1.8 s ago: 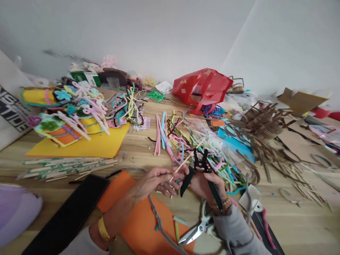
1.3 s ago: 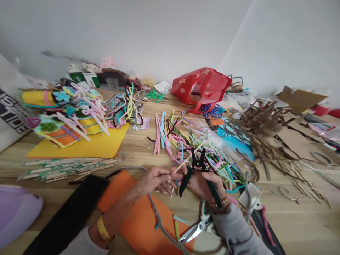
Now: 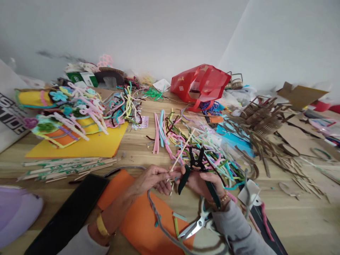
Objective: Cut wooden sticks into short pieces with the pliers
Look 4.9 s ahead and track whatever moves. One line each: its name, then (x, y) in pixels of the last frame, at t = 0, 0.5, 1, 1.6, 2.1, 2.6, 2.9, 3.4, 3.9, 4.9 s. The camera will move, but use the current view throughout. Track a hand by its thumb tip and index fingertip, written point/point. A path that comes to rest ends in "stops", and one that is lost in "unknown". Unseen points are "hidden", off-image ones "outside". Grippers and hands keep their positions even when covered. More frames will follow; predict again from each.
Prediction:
black pliers with dark green handles: (196, 166) (197, 167) (196, 167) (195, 168) (194, 169) (201, 174) (200, 177) (198, 182) (197, 185) (196, 186)
long thin wooden stick: (182, 152) (185, 157) (183, 164) (181, 151) (180, 151) (180, 145) (184, 144) (190, 149) (196, 157) (199, 163)
left hand: (175, 173)/(174, 186) (176, 179)/(171, 187) (172, 176)/(169, 188) (174, 176)/(174, 184) (173, 175)/(173, 181) (171, 171)/(170, 183) (173, 172)/(171, 186) (177, 175)/(175, 183) (184, 181)/(181, 190) (187, 184)/(180, 195)
right hand: (202, 177)/(186, 171) (202, 177)/(187, 171) (201, 177)/(186, 170) (200, 178)/(185, 174) (199, 179)/(183, 172) (200, 183)/(190, 179) unknown

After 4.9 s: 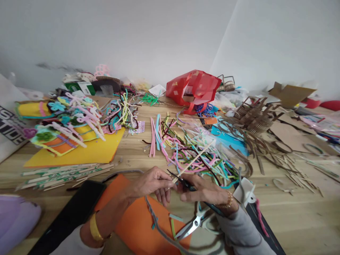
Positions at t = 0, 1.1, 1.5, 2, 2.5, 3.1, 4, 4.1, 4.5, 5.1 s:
black pliers with dark green handles: (189, 186) (179, 191) (175, 193) (176, 187) (181, 187) (183, 187) (195, 168) (197, 163) (201, 167) (190, 157)
long thin wooden stick: (191, 163) (180, 167) (183, 167) (185, 163) (183, 162) (185, 168) (181, 164) (183, 162) (187, 157) (174, 164)
left hand: (179, 184)/(174, 196) (166, 185)/(164, 196) (168, 185)/(167, 193) (168, 180)/(167, 189) (173, 178)/(164, 189) (178, 178)/(169, 184) (178, 165)/(177, 170) (180, 165)/(179, 171) (182, 168)/(183, 172) (170, 175)/(171, 179)

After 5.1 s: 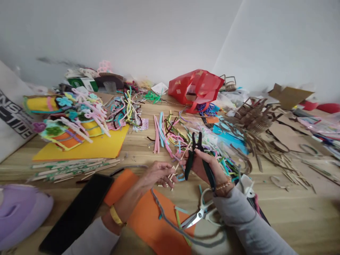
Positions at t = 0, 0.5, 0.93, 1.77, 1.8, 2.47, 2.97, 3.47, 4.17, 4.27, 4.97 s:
black pliers with dark green handles: (197, 152) (193, 151) (193, 151) (192, 152) (192, 152) (194, 174) (187, 177) stops
long thin wooden stick: (181, 159) (177, 161) (176, 162) (176, 162) (176, 162) (174, 151) (185, 157) stops
left hand: (176, 169)/(176, 174) (174, 170)/(174, 170) (174, 171)/(174, 171) (172, 171)/(172, 171) (172, 171)/(172, 171) (171, 166)/(171, 169) (177, 174)/(178, 176) (178, 175)/(178, 181) (177, 175)/(178, 180) (177, 175)/(178, 180) (178, 174)/(176, 182)
right hand: (196, 150)/(190, 156) (191, 149)/(184, 155) (191, 150)/(184, 156) (190, 149)/(180, 155) (190, 150)/(179, 155) (187, 183)/(184, 175) (177, 186)/(175, 186) (175, 186)/(174, 182) (175, 186)/(175, 182) (175, 186)/(175, 181) (182, 187)/(179, 184)

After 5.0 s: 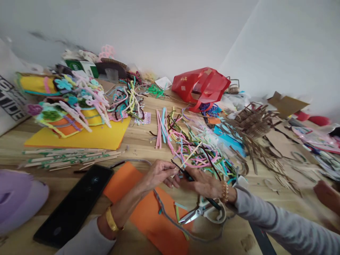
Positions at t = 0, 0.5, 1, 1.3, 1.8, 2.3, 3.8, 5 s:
black pliers with dark green handles: (189, 176) (187, 173) (183, 174) (180, 170) (181, 169) (183, 165) (183, 151) hidden
long thin wooden stick: (190, 156) (186, 155) (186, 155) (182, 151) (179, 151) (178, 152) (172, 157) (176, 155)
left hand: (182, 171)/(179, 179) (180, 170)/(176, 176) (178, 170)/(174, 176) (177, 167)/(173, 173) (177, 165)/(172, 172) (173, 163)/(169, 169) (175, 157)/(172, 161) (175, 164)/(172, 171)
right hand: (184, 184)/(181, 181) (183, 179)/(180, 177) (179, 180)/(180, 177) (176, 177)/(180, 177) (179, 175)/(182, 178) (180, 172)/(180, 174) (173, 155)/(178, 154) unknown

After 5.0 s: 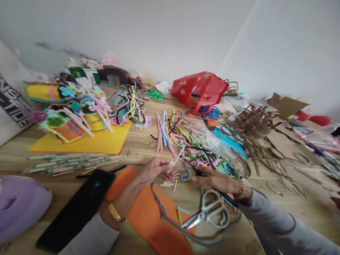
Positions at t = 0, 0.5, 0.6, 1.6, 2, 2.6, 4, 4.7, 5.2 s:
black pliers with dark green handles: hidden (190, 175) (190, 176) (188, 176) (188, 176) (188, 177) (187, 177) (188, 178) (194, 182)
long thin wooden stick: (177, 158) (183, 162) (183, 162) (184, 163) (184, 164) (183, 165) (183, 166) (184, 167) (188, 171)
left hand: (176, 167)/(174, 174) (179, 171)/(178, 177) (180, 172)/(179, 177) (179, 173)/(181, 178) (180, 174)/(180, 179) (181, 174)/(180, 180) (181, 174)/(178, 181) (182, 175)/(178, 183) (185, 177)/(181, 186)

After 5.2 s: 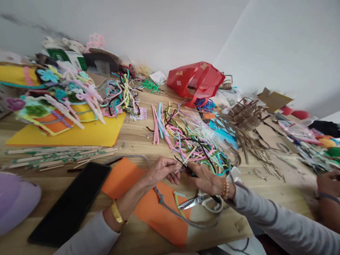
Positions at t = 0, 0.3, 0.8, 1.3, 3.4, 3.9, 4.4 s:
black pliers with dark green handles: (191, 171) (189, 171) (180, 166) hidden hidden (195, 150) (195, 148)
long thin wooden stick: (185, 161) (186, 158) (178, 154) hidden hidden hidden hidden
left hand: (183, 167)/(179, 176) (185, 166)/(178, 177) (173, 162)/(170, 171) (169, 159)/(167, 169) (152, 102)/(151, 99) (154, 109)/(154, 106) (152, 105)/(151, 102)

